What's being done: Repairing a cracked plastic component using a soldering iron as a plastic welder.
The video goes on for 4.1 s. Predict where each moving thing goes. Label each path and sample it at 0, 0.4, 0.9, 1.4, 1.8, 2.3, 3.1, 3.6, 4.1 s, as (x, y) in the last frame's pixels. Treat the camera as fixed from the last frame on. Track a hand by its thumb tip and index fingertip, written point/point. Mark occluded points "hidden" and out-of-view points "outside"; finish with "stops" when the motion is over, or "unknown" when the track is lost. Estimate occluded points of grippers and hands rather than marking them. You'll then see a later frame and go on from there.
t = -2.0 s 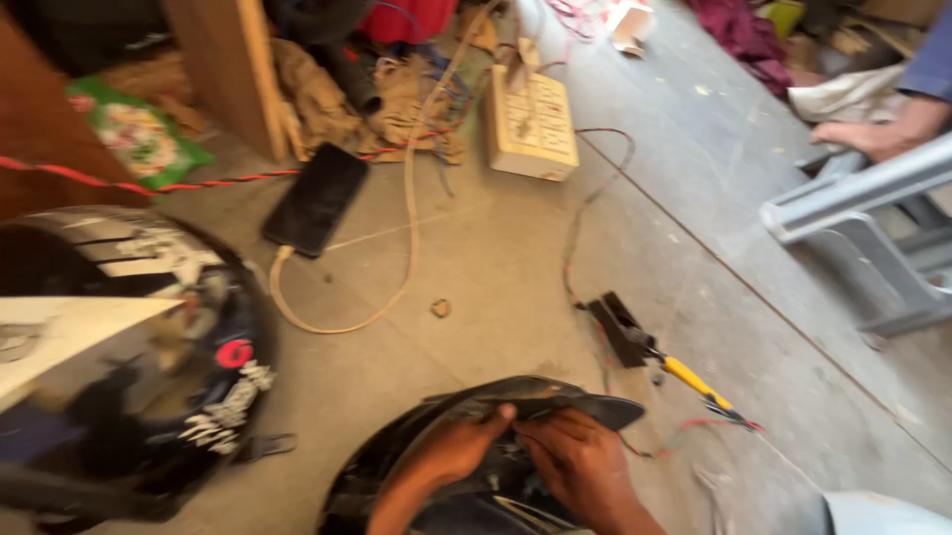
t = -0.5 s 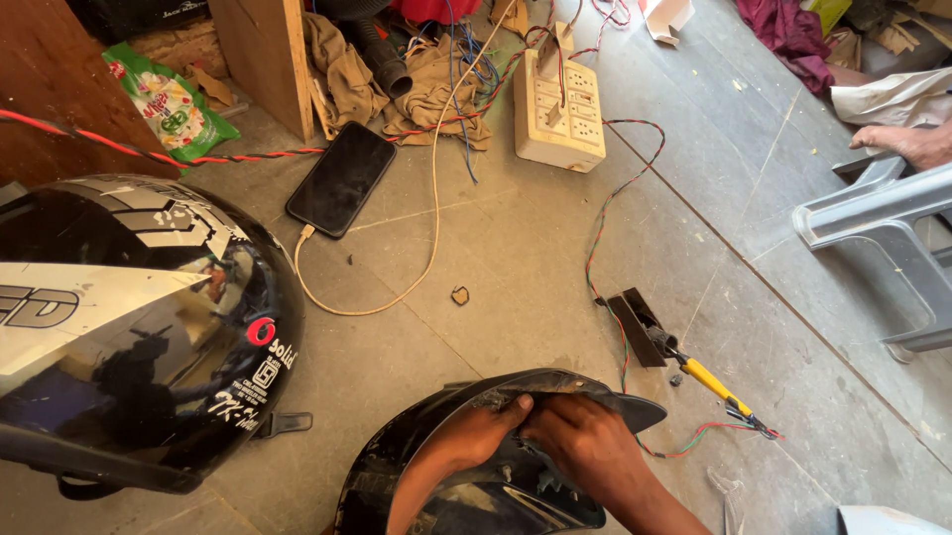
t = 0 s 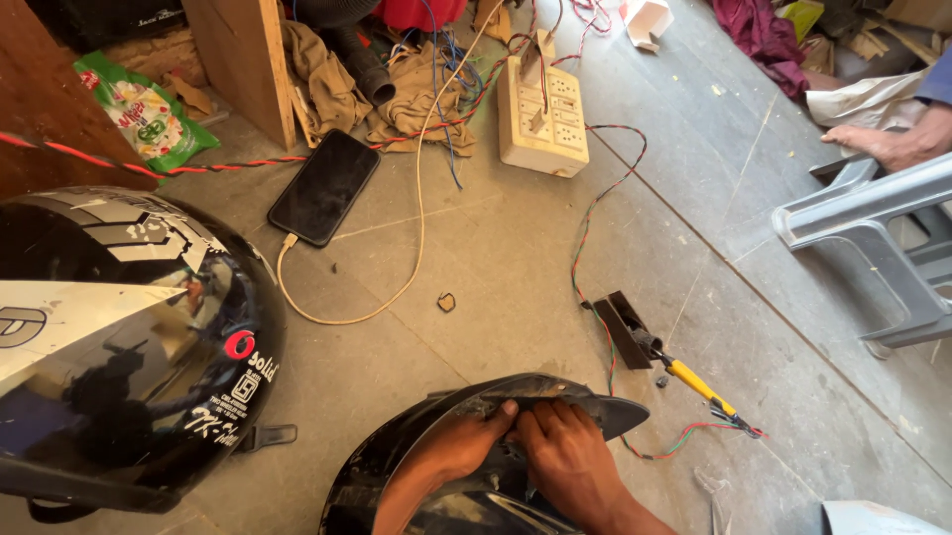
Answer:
green cloth rag: hidden hidden hidden (532, 474) (532, 477) (546, 456) (629, 463) (642, 462) (643, 460)
left hand: (513, 404)/(511, 441) (513, 403)/(505, 429) (501, 426)/(493, 427) (508, 405)/(475, 456) (507, 406)/(473, 453) (515, 410)/(478, 454) (527, 439)/(479, 427) (518, 448)/(475, 457) (523, 446)/(501, 433)
right hand: (517, 439)/(527, 430) (517, 434)/(532, 423) (519, 437)/(510, 411) (509, 436)/(531, 427) (512, 437)/(534, 426) (542, 445)/(555, 442) (646, 473)/(642, 474) (641, 469)/(636, 470) (635, 466)/(629, 470)

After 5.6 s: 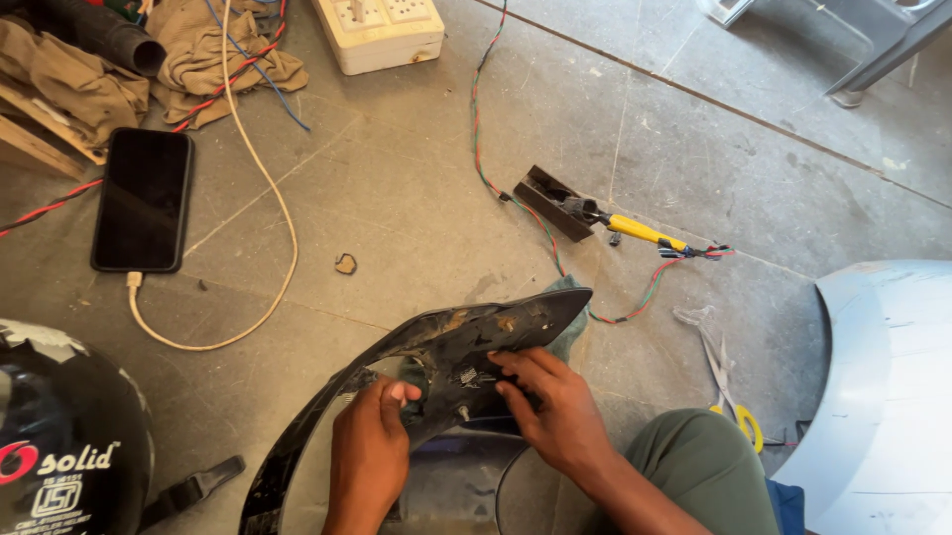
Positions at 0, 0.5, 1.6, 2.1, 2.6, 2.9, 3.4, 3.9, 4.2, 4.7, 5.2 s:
black plastic motorcycle fairing: (454, 416) (471, 427) (471, 424) (448, 409) (400, 336) (401, 354) (381, 389) (395, 388) (408, 392) (396, 418) (421, 408)
green cloth rag: (570, 330) (571, 344) (571, 344) (571, 344) (571, 344) (571, 344) (571, 344) (571, 344) (571, 344) (558, 338) (537, 313)
left hand: (393, 383)/(408, 396) (461, 407)/(450, 373) (457, 421)/(447, 377) unknown
right hand: (500, 387)/(492, 356) (498, 388)/(489, 360) (517, 370)/(520, 359) (555, 310)/(566, 268) (591, 338)/(588, 313) (571, 417)/(566, 385) (538, 464)/(539, 431) (550, 447)/(548, 419) (543, 441)/(541, 415) (571, 515)/(563, 482) (585, 471)/(577, 449)

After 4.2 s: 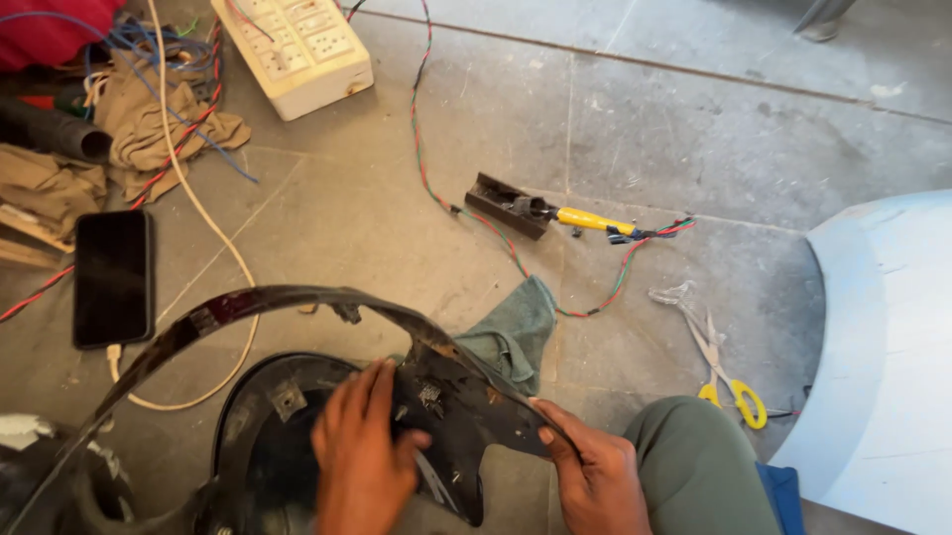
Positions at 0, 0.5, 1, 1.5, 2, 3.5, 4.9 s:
black plastic motorcycle fairing: (405, 404) (421, 426) (430, 417) (411, 431) (417, 405) (422, 422) (431, 417)
green cloth rag: (512, 333) (526, 326) (496, 306) (490, 311) (474, 301) stops
yellow soldering iron: (580, 218) (580, 218) (580, 218) (580, 218) (580, 218) (682, 365) (460, 408)
left hand: (419, 429)/(373, 355) (476, 342)/(480, 321) (425, 353)/(418, 348) (402, 392)/(404, 342) (417, 422)/(402, 346) (428, 442)/(406, 344) (447, 432)/(404, 350)
right hand: (546, 428)/(541, 401) (609, 490)/(596, 458) (602, 448)/(593, 427) (549, 437)/(543, 421) (552, 449)/(546, 421) (764, 335)/(750, 358) (503, 390)/(524, 395)

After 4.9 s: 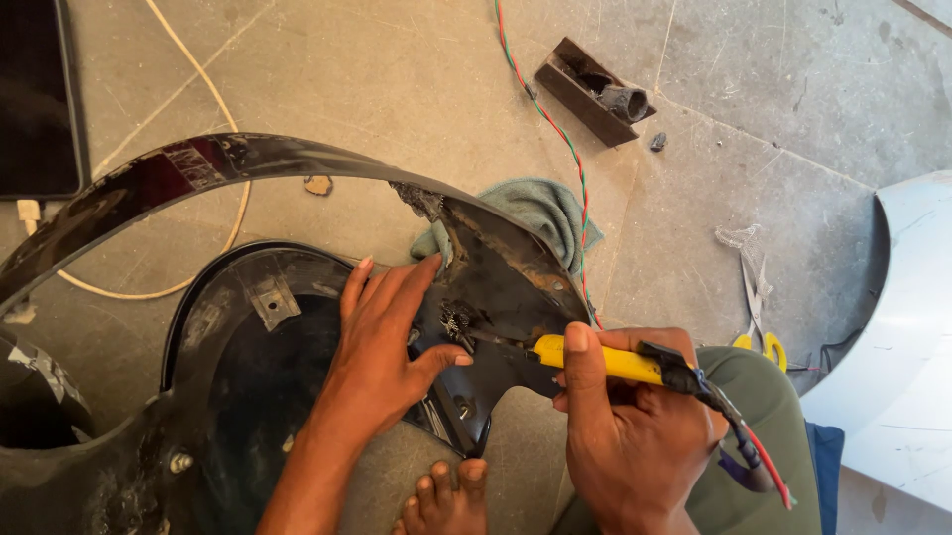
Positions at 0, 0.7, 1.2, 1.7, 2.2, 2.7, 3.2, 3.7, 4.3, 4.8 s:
black plastic motorcycle fairing: (424, 334) (425, 327) (428, 325) (427, 325) (425, 323) (414, 337) (419, 361) stops
green cloth rag: (533, 213) (533, 213) (533, 213) (533, 213) (535, 207) (401, 218) (391, 254) (381, 280) (394, 296) (382, 290)
yellow soldering iron: (573, 354) (568, 348) (571, 337) (570, 342) (574, 337) (560, 301) (559, 310) (579, 356) (592, 423) (580, 390)
left hand: (473, 360)/(433, 261) (471, 356)/(432, 259) (473, 352)/(430, 256) (474, 351)/(432, 257) (457, 341)/(427, 252) (380, 203)/(366, 186) (379, 289)/(358, 275) (387, 325)/(374, 316) (400, 345)/(382, 347) (389, 354)/(376, 351)
right hand: (579, 331)/(601, 340) (580, 318)/(596, 332) (583, 301)/(592, 328) (584, 304)/(589, 334) (588, 304)/(594, 329) (565, 278)/(575, 295) (561, 285)/(574, 297) (594, 311)/(607, 328) (599, 370)/(608, 393) (591, 354)/(585, 348)

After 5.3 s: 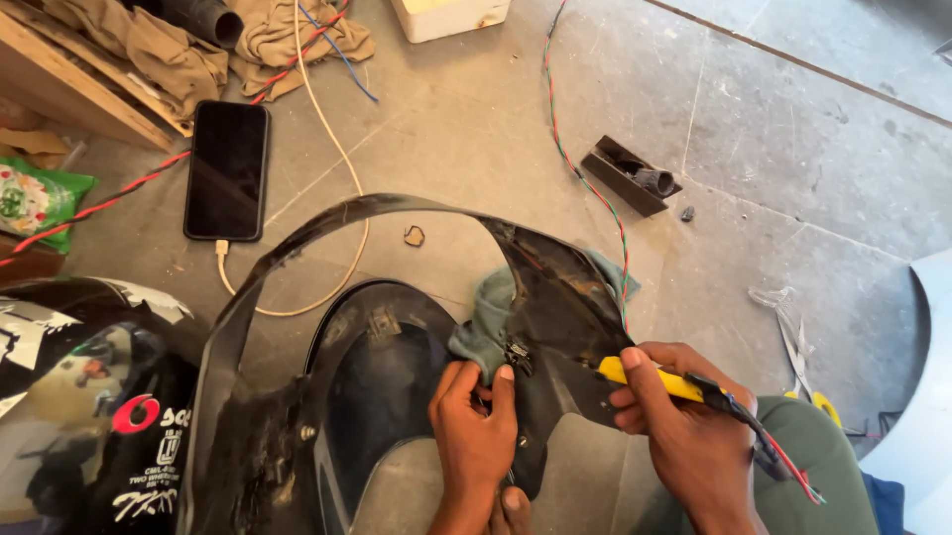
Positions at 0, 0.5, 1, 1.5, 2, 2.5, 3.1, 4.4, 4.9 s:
black plastic motorcycle fairing: (521, 394) (521, 394) (521, 394) (521, 394) (480, 343) (479, 349) (483, 354) (493, 348) (494, 348)
green cloth rag: (488, 315) (504, 297) (581, 248) (587, 245) (585, 247) (583, 247) (531, 275) (516, 284) (517, 285)
yellow soldering iron: (637, 376) (635, 413) (609, 430) (615, 437) (616, 434) (622, 439) (618, 442) (623, 432) (623, 430)
left hand: (507, 366)/(500, 376) (511, 350)/(516, 366) (473, 340)/(460, 338) (479, 338)/(421, 303) (529, 351)/(471, 317) (524, 346)/(468, 328) (524, 347)/(476, 338) (531, 354)/(484, 337) (533, 357)/(485, 338)
right hand: (635, 358)/(629, 357) (631, 407)/(632, 402) (606, 421)/(608, 416) (613, 429)/(616, 425) (617, 431)/(619, 425) (629, 435)/(629, 431) (619, 436)/(618, 435) (626, 429)/(623, 430) (627, 428)/(624, 429)

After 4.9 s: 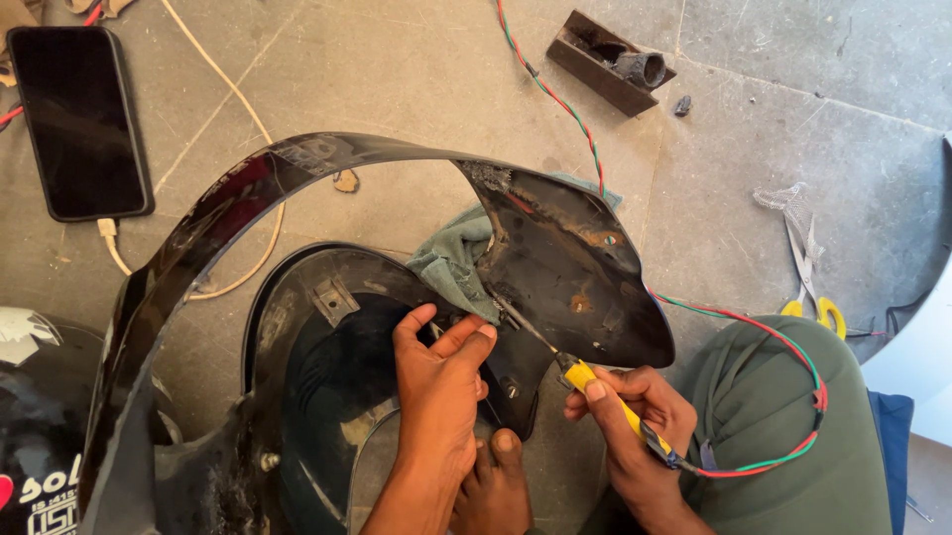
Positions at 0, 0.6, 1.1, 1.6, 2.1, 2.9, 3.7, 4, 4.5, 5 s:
black plastic motorcycle fairing: (446, 318) (451, 319) (453, 318) (453, 317) (453, 316) (454, 313) (449, 314) (440, 315) (467, 343) (467, 343)
green cloth rag: (454, 259) (460, 259) (459, 258) (460, 257) (462, 256) (463, 253) (458, 257) (457, 262) (453, 260) (433, 259)
yellow soldering iron: (593, 389) (598, 389) (597, 388) (597, 384) (598, 385) (597, 383) (605, 387) (603, 388) (635, 385) (657, 361)
left hand: (488, 331)/(434, 308) (491, 332)/(438, 306) (491, 333)/(439, 306) (493, 331)/(441, 307) (493, 332)/(442, 307) (496, 330)/(442, 304) (490, 309)/(437, 304) (481, 315)/(431, 307) (474, 302)/(460, 301) (405, 310)/(395, 296)
right hand: (597, 388)/(595, 387) (600, 388)/(600, 392) (600, 387)/(603, 397) (600, 384)/(601, 392) (602, 383)/(603, 390) (600, 383)/(602, 389) (615, 384)/(608, 379) (617, 387)/(613, 376) (643, 392)/(643, 372) (650, 358)/(663, 339)

